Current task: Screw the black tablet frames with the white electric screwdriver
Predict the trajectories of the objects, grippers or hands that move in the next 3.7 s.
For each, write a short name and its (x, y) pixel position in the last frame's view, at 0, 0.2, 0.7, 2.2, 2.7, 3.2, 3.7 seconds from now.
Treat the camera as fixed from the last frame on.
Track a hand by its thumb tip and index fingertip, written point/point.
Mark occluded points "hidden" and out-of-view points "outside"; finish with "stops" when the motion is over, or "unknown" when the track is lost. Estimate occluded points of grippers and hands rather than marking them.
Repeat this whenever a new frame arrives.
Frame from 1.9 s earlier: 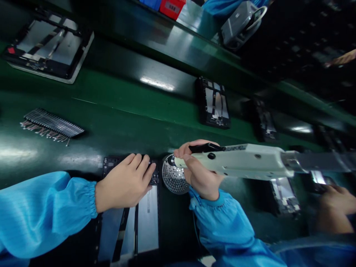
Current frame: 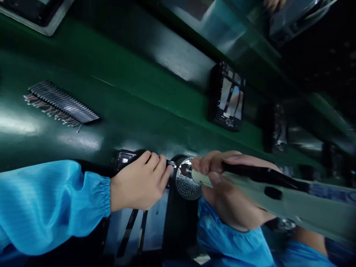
white electric screwdriver: (273, 197) (268, 195) (271, 198) (289, 187) (303, 198) (281, 233) (264, 225)
right hand: (205, 173)/(232, 163) (203, 171)/(227, 162) (208, 173)/(228, 163) (216, 163)/(234, 157) (226, 168)/(255, 159) (202, 190)/(227, 187) (195, 188)/(214, 184)

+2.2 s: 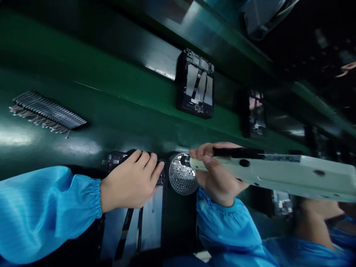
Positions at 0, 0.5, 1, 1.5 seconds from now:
white electric screwdriver: (267, 171) (278, 180) (254, 213) (240, 208)
right hand: (203, 156)/(217, 148) (211, 160)/(234, 148) (189, 183)/(206, 176) (182, 182)/(195, 175)

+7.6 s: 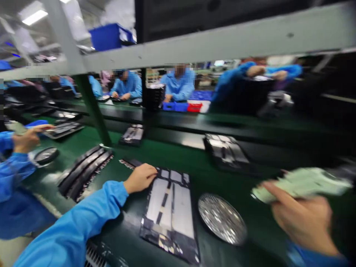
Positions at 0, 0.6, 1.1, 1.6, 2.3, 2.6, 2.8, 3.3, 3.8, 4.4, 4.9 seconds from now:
white electric screwdriver: (298, 185) (317, 191) (316, 190) (266, 186) (256, 184) (231, 176) (226, 174) (221, 174) (228, 174) (249, 187) (248, 186)
left hand: (156, 174)/(159, 175) (188, 175)/(189, 176) (189, 195)/(192, 182) (192, 215)/(193, 192) (198, 218)/(199, 202) (199, 220)/(199, 201) (199, 218)/(199, 201) (200, 220)/(200, 202) (199, 218)/(199, 202) stops
right hand: (269, 175)/(270, 172) (270, 185)/(286, 182) (271, 184)/(277, 175) (226, 184)/(232, 176) (227, 184)/(233, 174) (210, 178)/(214, 169) (205, 177)/(208, 168) (202, 177)/(205, 170) (206, 178)/(210, 170) (219, 189)/(223, 178) (218, 188)/(222, 179)

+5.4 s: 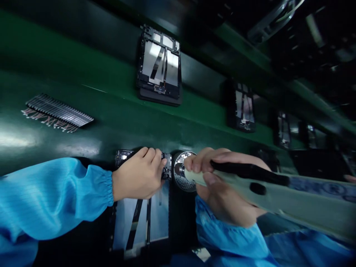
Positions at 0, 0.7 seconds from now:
white electric screwdriver: (270, 194) (246, 190)
right hand: (201, 174)/(220, 164) (190, 172)/(202, 165)

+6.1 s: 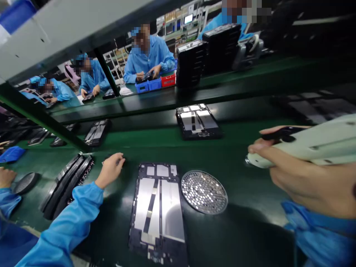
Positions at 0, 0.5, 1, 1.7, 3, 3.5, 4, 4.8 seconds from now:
white electric screwdriver: hidden (330, 141) (316, 146) (235, 154) (195, 151) (180, 152) (185, 155) (180, 154)
left hand: (126, 158)/(125, 160) (169, 164)/(172, 162) (179, 171)/(179, 171) (182, 185)/(186, 174) (184, 198)/(183, 179) stops

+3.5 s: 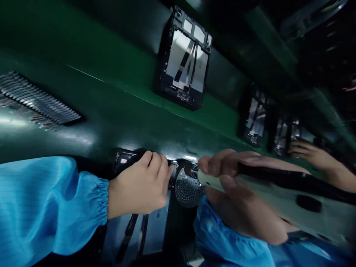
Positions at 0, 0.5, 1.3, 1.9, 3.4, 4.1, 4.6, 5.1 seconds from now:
white electric screwdriver: (286, 197) (279, 197) (280, 200) (295, 206) (316, 203) (312, 202) (298, 219) (277, 243)
right hand: (215, 173)/(248, 166) (211, 169)/(227, 174) (210, 174)/(241, 167) (219, 177)/(260, 168) (227, 170)/(251, 169) (226, 169)/(250, 164) unknown

